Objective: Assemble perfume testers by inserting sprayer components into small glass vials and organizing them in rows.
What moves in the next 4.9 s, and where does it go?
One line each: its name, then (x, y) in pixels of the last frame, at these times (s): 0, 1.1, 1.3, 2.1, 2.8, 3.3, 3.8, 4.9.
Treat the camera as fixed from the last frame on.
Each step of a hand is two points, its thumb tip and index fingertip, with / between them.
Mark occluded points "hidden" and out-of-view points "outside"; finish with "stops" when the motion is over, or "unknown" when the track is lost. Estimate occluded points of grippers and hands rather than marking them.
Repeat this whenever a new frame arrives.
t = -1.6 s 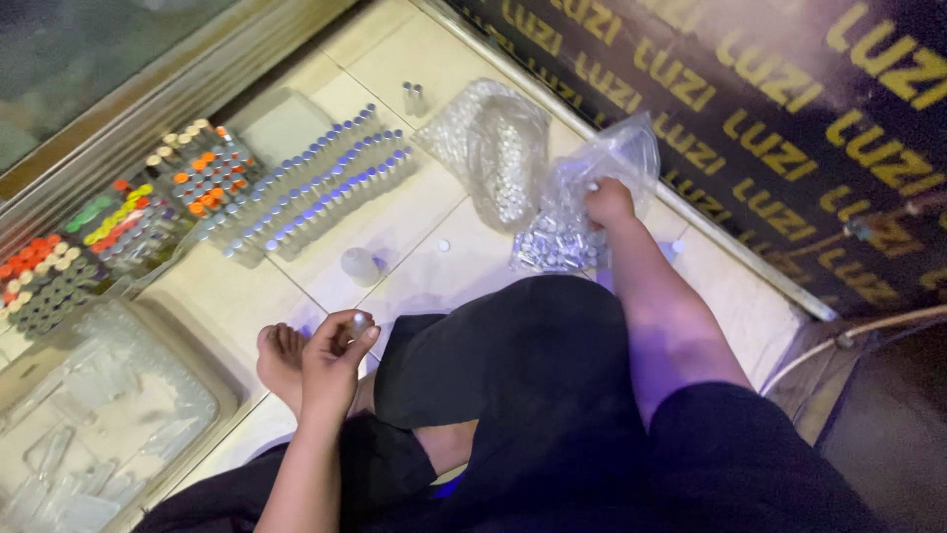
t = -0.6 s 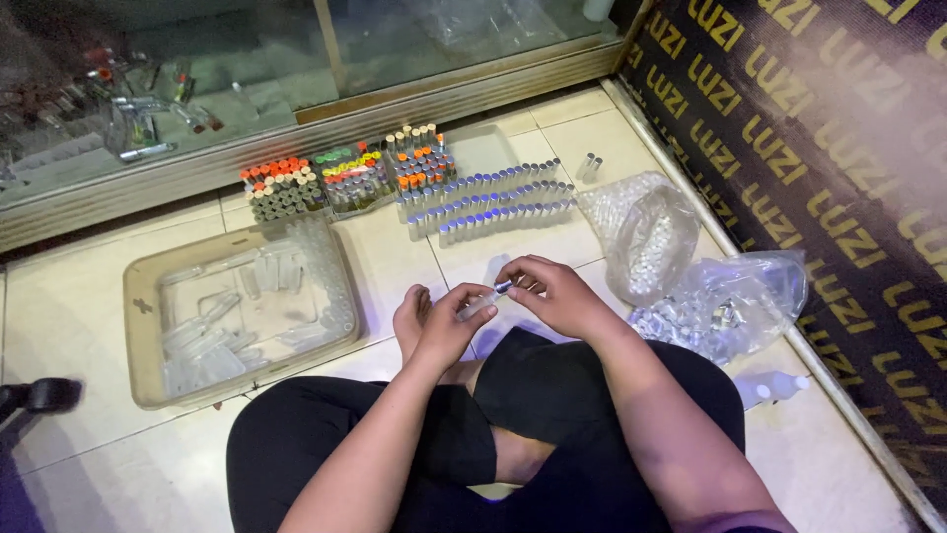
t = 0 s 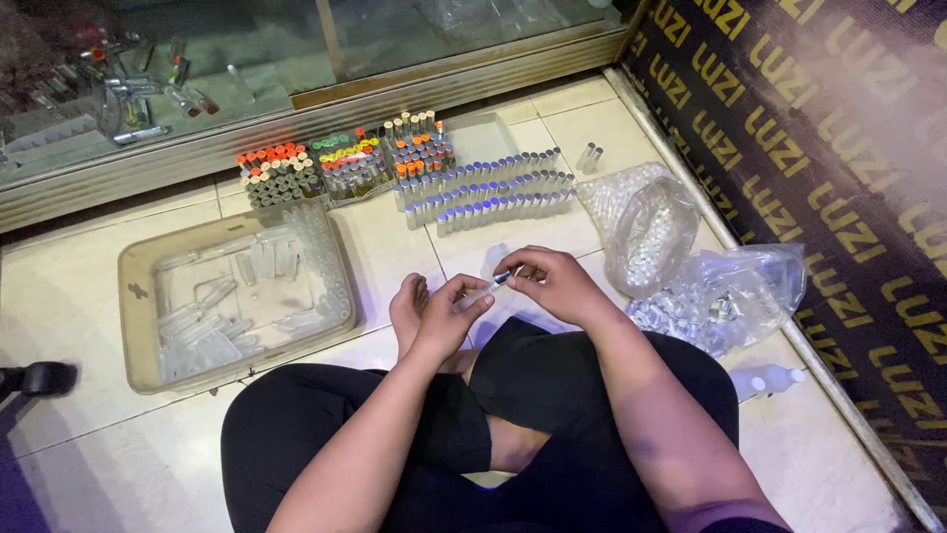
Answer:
shiny silver vial cap: (503, 277) (498, 290) stops
right hand: (509, 283)/(498, 270) (498, 270)/(506, 302) (502, 277)/(506, 294) (506, 281)/(503, 288) (507, 288)/(505, 290) (507, 284)/(503, 289) (509, 286)/(505, 294) (500, 289)/(499, 308)

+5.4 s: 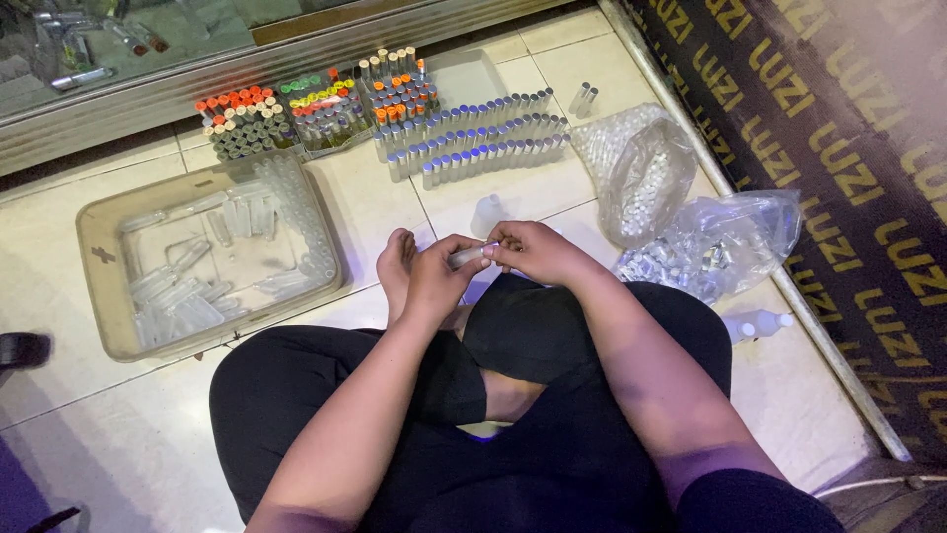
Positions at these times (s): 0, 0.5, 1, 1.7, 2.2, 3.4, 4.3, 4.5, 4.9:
small frosted glass vial: (465, 258) (465, 256) (552, 182) (625, 171) (603, 157) (455, 257) (550, 181) (426, 270) (429, 273)
shiny silver vial cap: (490, 250) (489, 245) (598, 165) (678, 190) (659, 180) (477, 256) (600, 206) (451, 269) (452, 271)
left hand: (490, 259)/(484, 248) (487, 263)/(473, 240) (434, 215)/(422, 193) (323, 183)/(383, 171) (333, 189)/(402, 176) (384, 198)/(440, 195) (375, 206)/(461, 211) (378, 211)/(478, 213) (374, 206)/(470, 207)
right hand: (491, 251)/(489, 249) (477, 250)/(476, 246) (575, 171)/(566, 165) (602, 186)/(604, 184) (586, 169)/(585, 165) (464, 257)/(465, 255) (520, 218)/(524, 208) (430, 277)/(432, 261) (457, 269)/(456, 254)

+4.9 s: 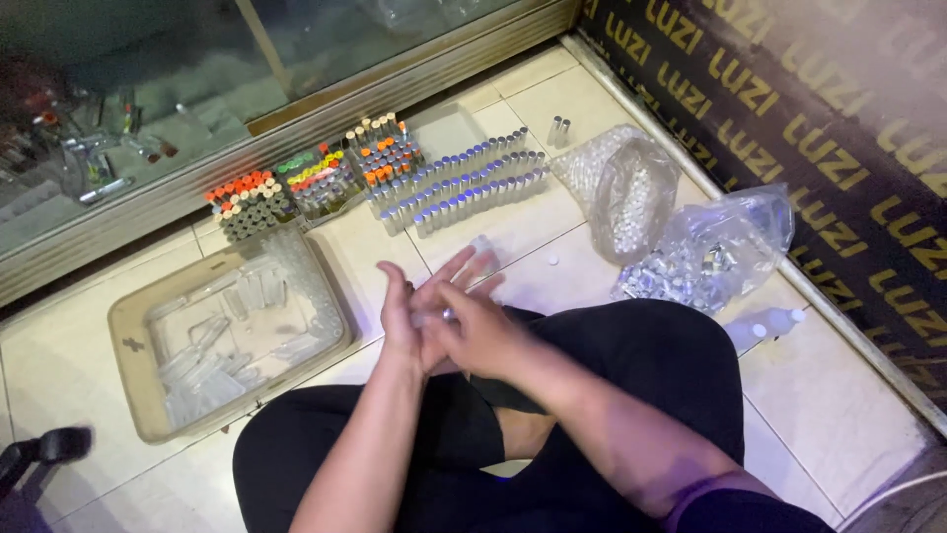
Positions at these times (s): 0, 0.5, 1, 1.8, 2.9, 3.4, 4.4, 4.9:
small frosted glass vial: (426, 318) (424, 329) (422, 325) (428, 320) hidden (513, 234) (429, 327) (457, 319)
shiny silver vial cap: (448, 314) (451, 322) (449, 318) (451, 313) (496, 275) (563, 241) (454, 318) (487, 295)
left hand: (367, 264)/(460, 250) (370, 261)/(463, 244) (361, 261)/(454, 244) (347, 258)/(429, 236) (341, 263)/(423, 247) (321, 258)/(399, 238) (370, 260)/(467, 263) (366, 260)/(462, 255)
right hand: (452, 311)/(450, 297) (429, 330)/(427, 302) (427, 331)/(432, 324) (450, 319)/(448, 311) (490, 298)/(481, 288) (512, 257)/(518, 239) (428, 325)/(431, 313) (464, 310)/(458, 298)

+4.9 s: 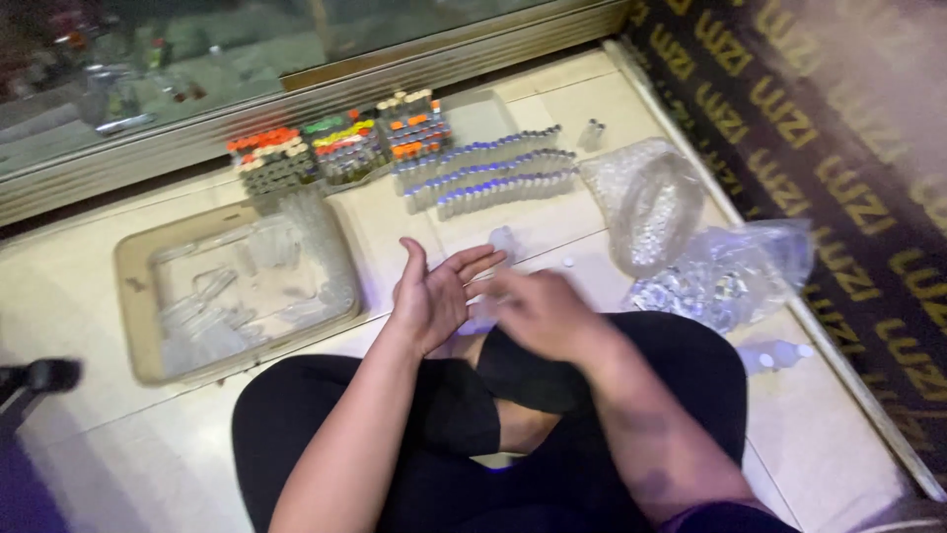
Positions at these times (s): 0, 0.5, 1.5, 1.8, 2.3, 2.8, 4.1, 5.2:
small frosted glass vial: (482, 309) (524, 268) (536, 248) (540, 242) (506, 282) (460, 306) (511, 276) (541, 242)
shiny silver vial cap: (518, 289) (563, 268) (584, 263) (590, 262) (540, 278) (482, 301) (540, 276) (594, 267)
left hand: (396, 237)/(491, 245) (394, 238)/(491, 245) (392, 237)/(473, 233) (371, 231)/(450, 224) (385, 238)/(469, 232) (385, 241)/(478, 235) (364, 235)/(457, 224) (384, 232)/(476, 232)
right hand: (491, 301)/(485, 288) (532, 272)/(528, 259) (518, 272)/(523, 263) (542, 257)/(542, 248) (526, 275)/(539, 270) (467, 309)/(469, 301) (506, 287)/(511, 280) (537, 274)/(531, 262)

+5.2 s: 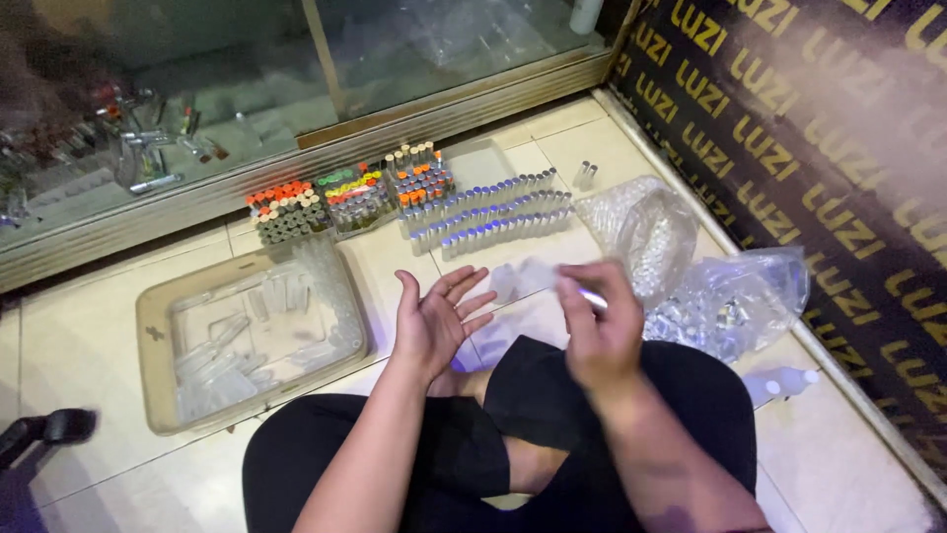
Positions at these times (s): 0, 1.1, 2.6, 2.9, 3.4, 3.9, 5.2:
small frosted glass vial: (542, 277) (465, 347) (494, 324) (505, 315) (490, 330) (459, 345) (475, 320)
shiny silver vial cap: (593, 299) (487, 346) (533, 323) (538, 324) (526, 337) (482, 354) (506, 327)
right hand: (539, 308)/(533, 296) (477, 342)/(478, 337) (511, 310)/(518, 310) (502, 312)/(504, 305) (495, 327)/(492, 319) (479, 346)/(479, 346) (476, 324)/(481, 321)

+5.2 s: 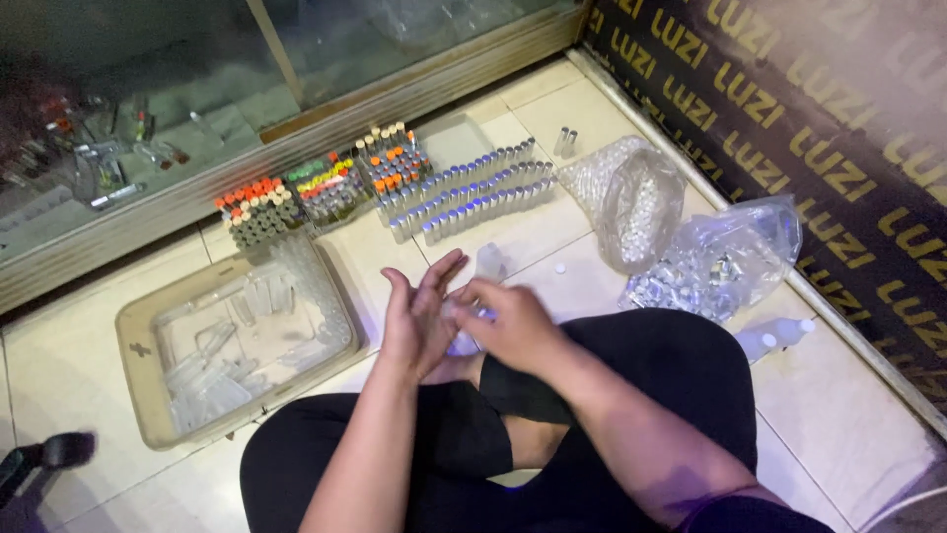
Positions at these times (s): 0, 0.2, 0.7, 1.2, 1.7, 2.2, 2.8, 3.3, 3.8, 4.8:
small frosted glass vial: (451, 309) (459, 310) (478, 312) (438, 342) (484, 284) (451, 320) (444, 335) (471, 286) (440, 332) (453, 315)
shiny silver vial cap: (484, 314) (480, 330) (524, 303) (467, 336) (534, 286) (485, 309) (468, 332) (514, 287) (472, 330) (487, 306)
left hand: (377, 271)/(457, 257) (370, 271)/(447, 260) (362, 273)/(445, 261) (358, 275)/(441, 247) (353, 274)/(423, 246) (375, 280)/(466, 259) (369, 279)/(451, 262) (361, 274)/(432, 261) (381, 279)/(457, 264) (381, 276)/(456, 254)
right hand: (453, 314)/(458, 310) (460, 313)/(465, 306) (472, 308)/(484, 303) (445, 324)/(451, 314) (482, 283)/(493, 288) (449, 308)/(459, 313) (451, 323)/(456, 318) (474, 281)/(483, 290) (442, 326)/(454, 327) (457, 296)/(469, 308)

